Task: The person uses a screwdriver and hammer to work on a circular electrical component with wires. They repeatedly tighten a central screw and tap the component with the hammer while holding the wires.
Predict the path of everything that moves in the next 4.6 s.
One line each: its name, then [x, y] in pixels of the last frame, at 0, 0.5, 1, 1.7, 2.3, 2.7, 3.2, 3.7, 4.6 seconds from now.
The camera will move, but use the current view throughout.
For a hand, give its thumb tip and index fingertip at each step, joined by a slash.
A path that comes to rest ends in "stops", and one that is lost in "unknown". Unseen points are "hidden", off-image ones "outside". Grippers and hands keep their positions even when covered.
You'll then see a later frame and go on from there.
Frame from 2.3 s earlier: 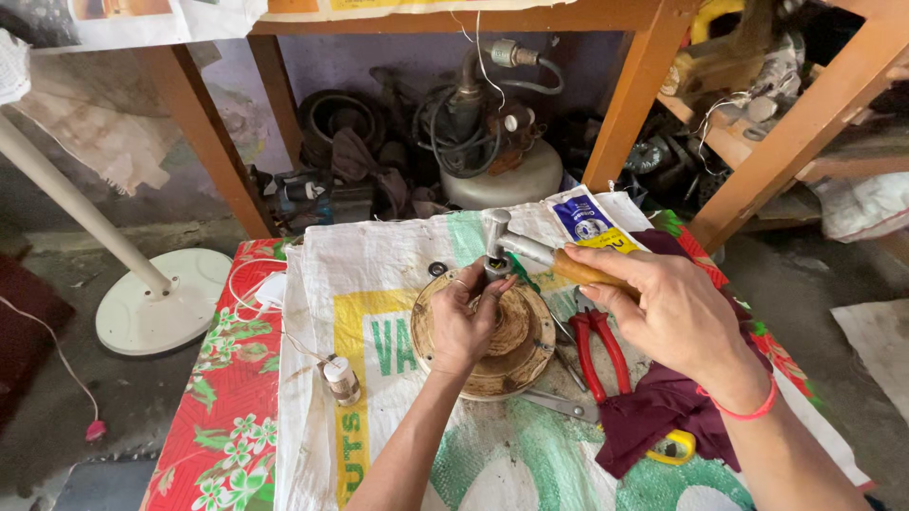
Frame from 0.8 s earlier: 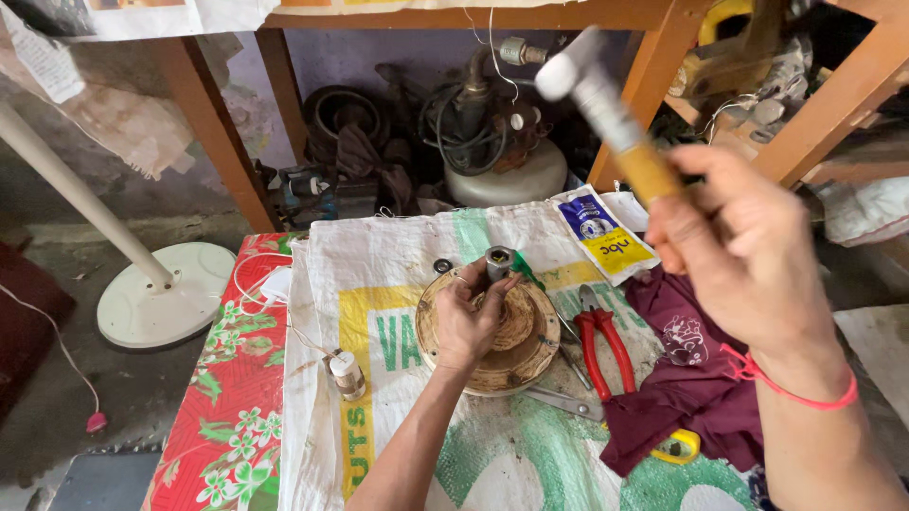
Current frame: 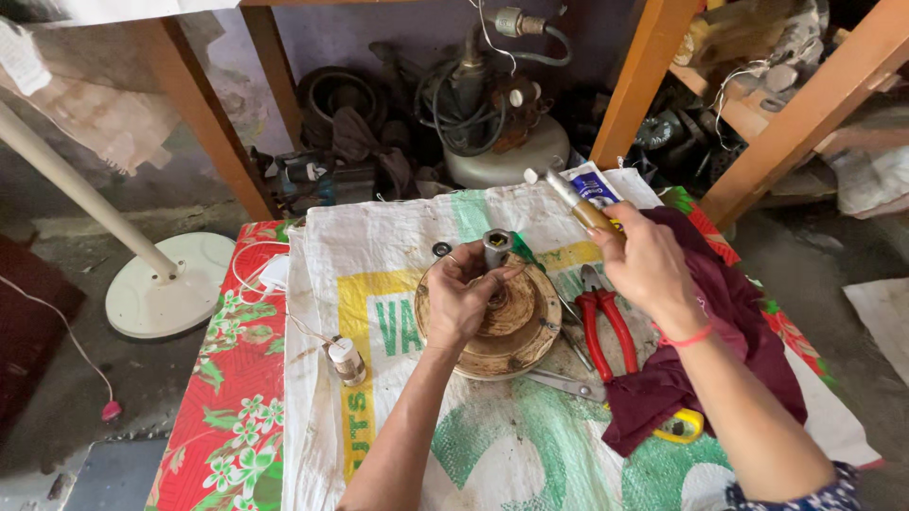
small hammer with wooden handle: [587, 213] [585, 244] [593, 210] [558, 251] [600, 210] [578, 224] [572, 245] stops
metal tubular socket spanner: [496, 250] [499, 249] [500, 250] [498, 251] [500, 257] [498, 249] [497, 244] [500, 249] [515, 244]
left hand: [504, 270]/[500, 249] [511, 267]/[498, 250] [507, 274]/[504, 247] [507, 274]/[504, 249] [506, 275]/[504, 251] [514, 277]/[500, 259] [502, 270]/[499, 243] [512, 275]/[501, 260] [523, 263]/[512, 231]
right hand: [596, 229]/[603, 211] [594, 261]/[607, 236] [610, 232]/[618, 214] [585, 263]/[589, 243] [617, 233]/[634, 219] [586, 240]/[599, 228] [584, 259]/[592, 245] [589, 261]/[597, 248] [568, 243]/[582, 221]

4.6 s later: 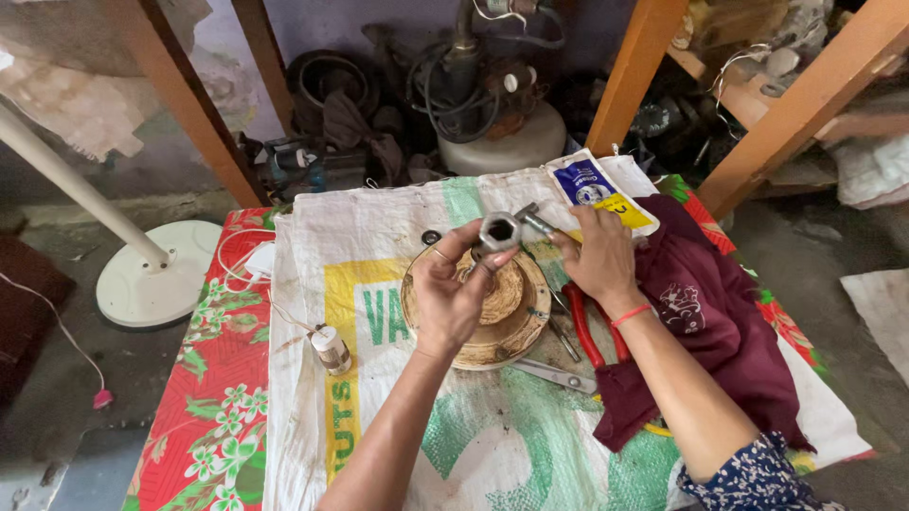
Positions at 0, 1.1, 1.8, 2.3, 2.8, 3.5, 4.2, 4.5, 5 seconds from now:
small hammer with wooden handle: [560, 238] [573, 254] stops
metal tubular socket spanner: [496, 236] [562, 251] stops
round rusty fan motor with wires: [477, 304] [481, 306] [484, 306] [482, 309] [485, 309] [508, 315] [516, 285] [516, 281] [496, 305]
left hand: [507, 256]/[494, 223] [496, 262]/[479, 251] [433, 248]/[412, 263] [427, 258]/[420, 287] [434, 262]/[434, 283] [445, 250]/[483, 251] [429, 236]/[433, 243] [458, 269]/[439, 251] [441, 262]/[449, 243]
right hand: [554, 236]/[569, 213] [562, 264]/[573, 255] [487, 279]/[467, 248] [478, 225]/[487, 259] [477, 278]/[474, 256] [487, 244]/[506, 249] [505, 196]/[533, 218] [508, 196]/[531, 221] [487, 220]/[510, 242]

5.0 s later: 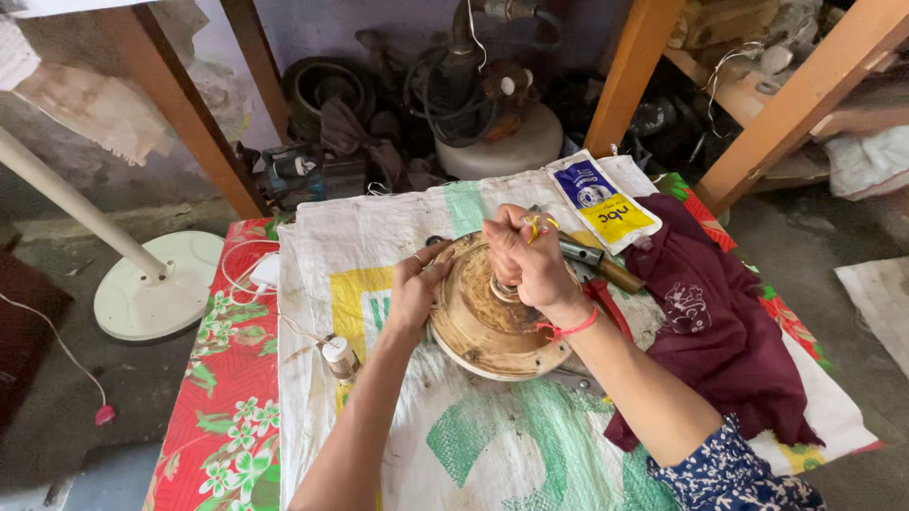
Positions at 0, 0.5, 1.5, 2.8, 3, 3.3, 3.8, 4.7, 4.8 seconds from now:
metal tubular socket spanner: [579, 253] [579, 253] [566, 245] [563, 259] [551, 245] [550, 248] stops
round rusty fan motor with wires: [504, 307] [491, 308] [488, 306] stops
green-handled screwdriver: [547, 248] [547, 248] [547, 248] [547, 248] [547, 248] [525, 227] [561, 205] [560, 267] [560, 266]
left hand: [446, 264]/[452, 244] [436, 264]/[440, 251] [516, 229]/[512, 259] [531, 250]/[501, 270] [510, 237]/[500, 260] [527, 251]/[509, 260] [520, 250]/[503, 260] stops
right hand: [495, 221]/[518, 243] [467, 237]/[483, 252] [584, 239]/[592, 244] [584, 288]/[593, 278] [566, 264]/[563, 254] [511, 231]/[521, 220] [554, 162]/[553, 157] [604, 198]/[590, 203] [608, 197]/[593, 201]

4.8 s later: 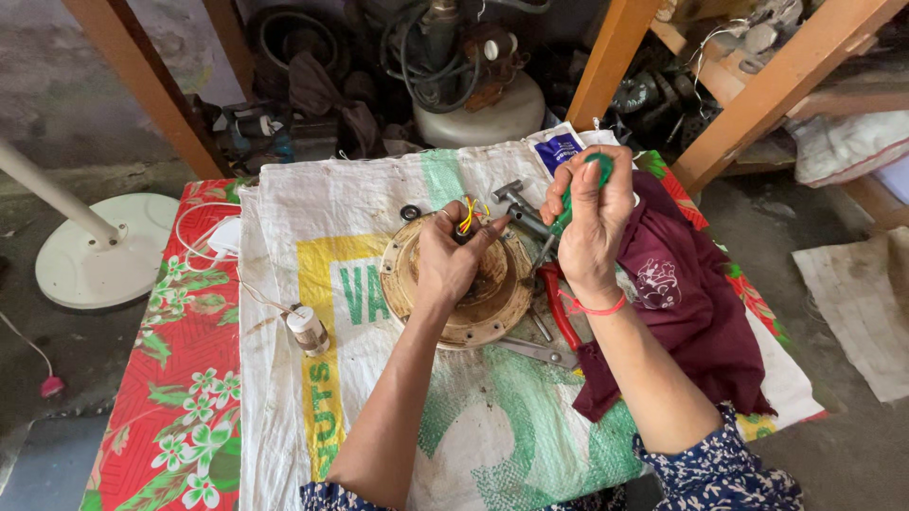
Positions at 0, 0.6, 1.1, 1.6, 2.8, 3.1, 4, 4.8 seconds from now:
green-handled screwdriver: [562, 219] [554, 221] [558, 221] [584, 223] [577, 212] [561, 206] [564, 282] [664, 201]
left hand: [503, 224]/[479, 236] [507, 224]/[473, 241] [496, 212]/[486, 221] [501, 210]/[491, 227] [502, 214]/[492, 233] [505, 219]/[500, 232] [511, 216]/[505, 232] [509, 214]/[489, 209]
right hand: [594, 165]/[577, 170] [578, 171]/[567, 176] [548, 187]/[565, 188] [563, 184]/[584, 215] [561, 197]/[588, 211] [559, 230]/[568, 233] [586, 244]/[580, 230] [571, 199]/[590, 155]

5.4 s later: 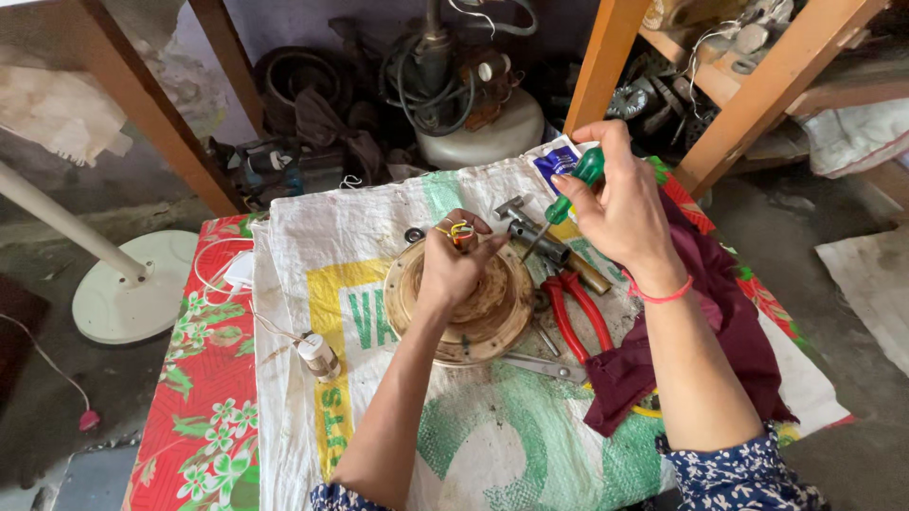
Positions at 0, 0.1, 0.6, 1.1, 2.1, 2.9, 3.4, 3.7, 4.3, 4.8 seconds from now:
green-handled screwdriver: [558, 210] [558, 222] [553, 247] [556, 252] [550, 258] [550, 259] [555, 245] [553, 233] [546, 266] [547, 260]
left hand: [501, 240]/[484, 240] [493, 222]/[480, 223] [489, 220]/[476, 228] [493, 221]/[481, 230] [491, 224]/[480, 232] [494, 224]/[484, 233] [496, 222]/[485, 232] [483, 223]/[478, 230] [481, 233]/[481, 236] [489, 228]/[486, 242]
right hand: [558, 178]/[581, 138] [553, 187]/[575, 152] [548, 217]/[566, 185] [559, 226]/[558, 193] [551, 232]/[559, 210] [553, 238]/[560, 219] [549, 189]/[550, 221] [543, 185]/[544, 222] [563, 201]/[563, 241] [573, 177]/[572, 219]

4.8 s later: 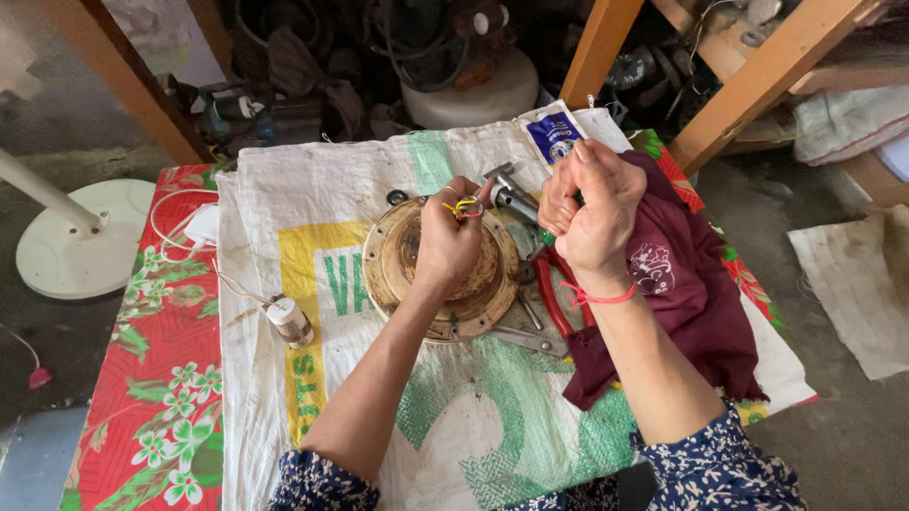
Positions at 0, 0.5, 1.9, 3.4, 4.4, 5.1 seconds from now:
green-handled screwdriver: [550, 234] [558, 234] [540, 277] [560, 225] [543, 218] [527, 222]
left hand: [484, 195]/[480, 211] [497, 200]/[489, 215] [489, 199]/[468, 209] [500, 208]/[473, 210] stops
right hand: [587, 142]/[581, 189] [593, 150]/[598, 197] [645, 168]/[591, 241] [682, 110]/[605, 183] [598, 102]/[571, 162] [545, 116]/[539, 174]

